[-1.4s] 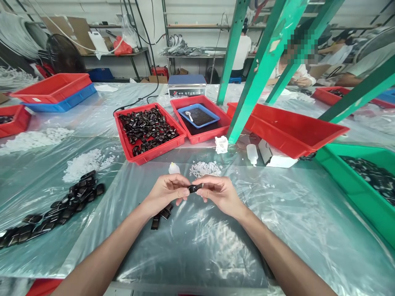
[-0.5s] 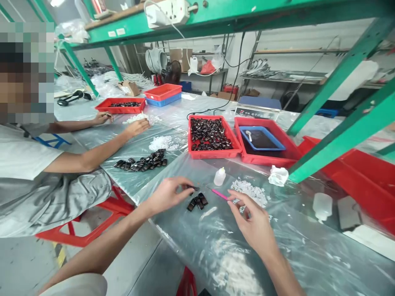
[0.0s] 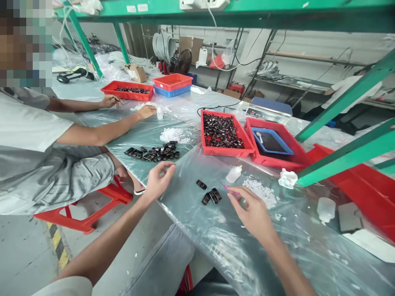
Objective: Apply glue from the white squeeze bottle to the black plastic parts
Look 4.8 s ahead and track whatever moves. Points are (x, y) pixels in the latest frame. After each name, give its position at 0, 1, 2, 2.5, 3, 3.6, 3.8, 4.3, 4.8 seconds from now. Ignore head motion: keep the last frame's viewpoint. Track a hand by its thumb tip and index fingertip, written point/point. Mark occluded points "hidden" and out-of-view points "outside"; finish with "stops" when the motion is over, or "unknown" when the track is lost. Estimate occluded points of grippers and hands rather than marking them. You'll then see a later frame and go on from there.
black plastic part: hidden hidden (234, 198) (235, 196) (244, 195) (265, 193) (271, 190) (265, 191) (264, 190)
left hand: (173, 164)/(174, 164) (193, 187)/(196, 182) (234, 194)/(232, 194) (231, 191)/(226, 191) (242, 197)/(242, 191) (242, 178)/(240, 164) (244, 184)/(247, 159) (237, 184)/(241, 171) (244, 173)/(237, 164)
right hand: (229, 194)/(226, 191) (215, 201)/(210, 184) (235, 203)/(233, 185) (239, 200)/(237, 183) (243, 199)/(244, 183) (263, 194)/(260, 191) (270, 192)/(268, 189) (264, 193)/(259, 185) (264, 193)/(261, 190)

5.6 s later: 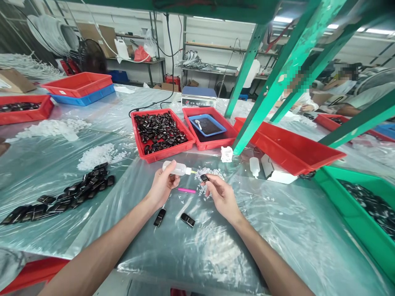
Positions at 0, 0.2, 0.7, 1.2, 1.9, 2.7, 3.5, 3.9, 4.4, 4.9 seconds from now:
left hand: (177, 160)/(181, 169) (180, 162)/(182, 170) (182, 165)/(182, 171) stops

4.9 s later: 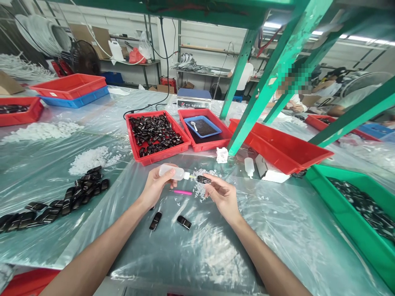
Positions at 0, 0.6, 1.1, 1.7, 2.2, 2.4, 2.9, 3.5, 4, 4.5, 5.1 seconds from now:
white squeeze glue bottle: (173, 173) (177, 177) (178, 175) (178, 175) (178, 175) (178, 175) (178, 175) (178, 175) (178, 175) (178, 176) (181, 175)
black plastic part: (204, 180) (208, 175) (206, 175) (194, 186) (192, 191) (190, 192) (94, 184) hidden hidden hidden hidden
black plastic part: (184, 222) (184, 222) (184, 222) (184, 222) (184, 222) (184, 222) (186, 221) (194, 193) (208, 180) (209, 178) (206, 177)
left hand: (177, 169)/(179, 170) (184, 182)/(179, 171) (175, 198)/(175, 202) (189, 185)/(187, 188) (191, 191)/(190, 193) (190, 191)/(191, 191) (96, 182)/(97, 183) (162, 197)/(164, 197) (181, 175)/(178, 185) (181, 182)/(176, 173) (186, 178)/(187, 169)
right hand: (205, 183)/(202, 175) (213, 175)/(207, 181) (211, 175)/(205, 177) (199, 186)/(193, 184) (197, 190)/(189, 190) (194, 194)/(189, 191) (183, 223)/(183, 220) (196, 192)/(195, 195) (208, 178)/(207, 180) (210, 174)/(212, 182) (207, 177)/(206, 176)

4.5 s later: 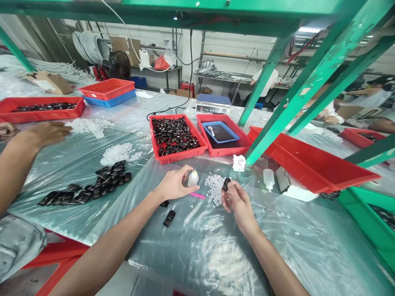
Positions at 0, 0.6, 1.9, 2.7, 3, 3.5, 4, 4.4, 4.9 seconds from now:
white squeeze glue bottle: (193, 178) (198, 177) (187, 173) stops
black plastic part: (226, 184) (224, 183) (217, 187) (215, 189) (214, 189) (215, 189) (216, 189) stops
left hand: (197, 185)/(192, 175) (203, 181)/(204, 173) (192, 166)/(194, 174) (195, 172)/(196, 178) (195, 173)/(195, 178) (195, 172)/(195, 177) (194, 171)/(195, 177) (194, 171)/(194, 178) (196, 171)/(196, 175)
right hand: (228, 181)/(228, 189) (225, 183)/(222, 182) (219, 190)/(215, 186) (217, 191)/(211, 187) (218, 191)/(211, 188) (218, 191)/(212, 187) (216, 193)/(213, 186) (217, 194)/(214, 187) (219, 191)/(217, 185)

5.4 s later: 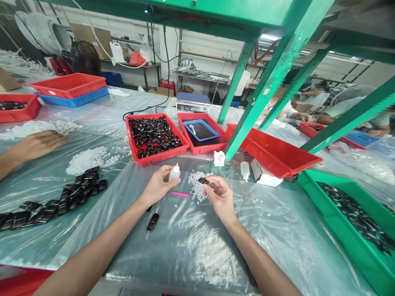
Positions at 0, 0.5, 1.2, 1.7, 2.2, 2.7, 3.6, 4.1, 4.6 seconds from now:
black plastic part: (204, 181) (203, 180) (192, 190) (191, 191) (188, 189) (98, 183) hidden hidden hidden
black plastic part: (152, 222) (152, 222) (152, 222) (152, 222) (152, 222) (152, 222) outside outside (232, 169)
left hand: (182, 178)/(176, 171) (175, 180)/(174, 178) (189, 184)/(185, 188) (189, 186)/(186, 190) (192, 188)/(195, 187) (92, 185)/(98, 183) outside unknown
right hand: (203, 183)/(206, 179) (201, 184)/(206, 182) (191, 193)/(195, 189) (190, 194)/(192, 190) (189, 194)/(193, 188) (162, 220)/(155, 216) outside outside/(197, 285) (233, 168)/(223, 171)

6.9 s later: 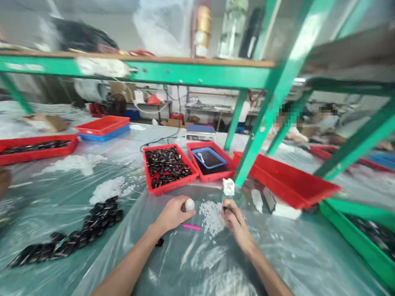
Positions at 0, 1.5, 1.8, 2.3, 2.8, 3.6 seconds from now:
white squeeze glue bottle: (189, 206) (183, 199) stops
black plastic part: (226, 210) (213, 209) (210, 211) (209, 212) stops
left hand: (193, 212)/(190, 209) (187, 198)/(179, 205) (187, 198)/(184, 204) (188, 200)/(185, 206) stops
right hand: (222, 207)/(222, 212) (215, 211)/(210, 208) (213, 213)/(207, 208) (212, 214)/(206, 210) (211, 216)/(204, 211) (209, 216)/(204, 211)

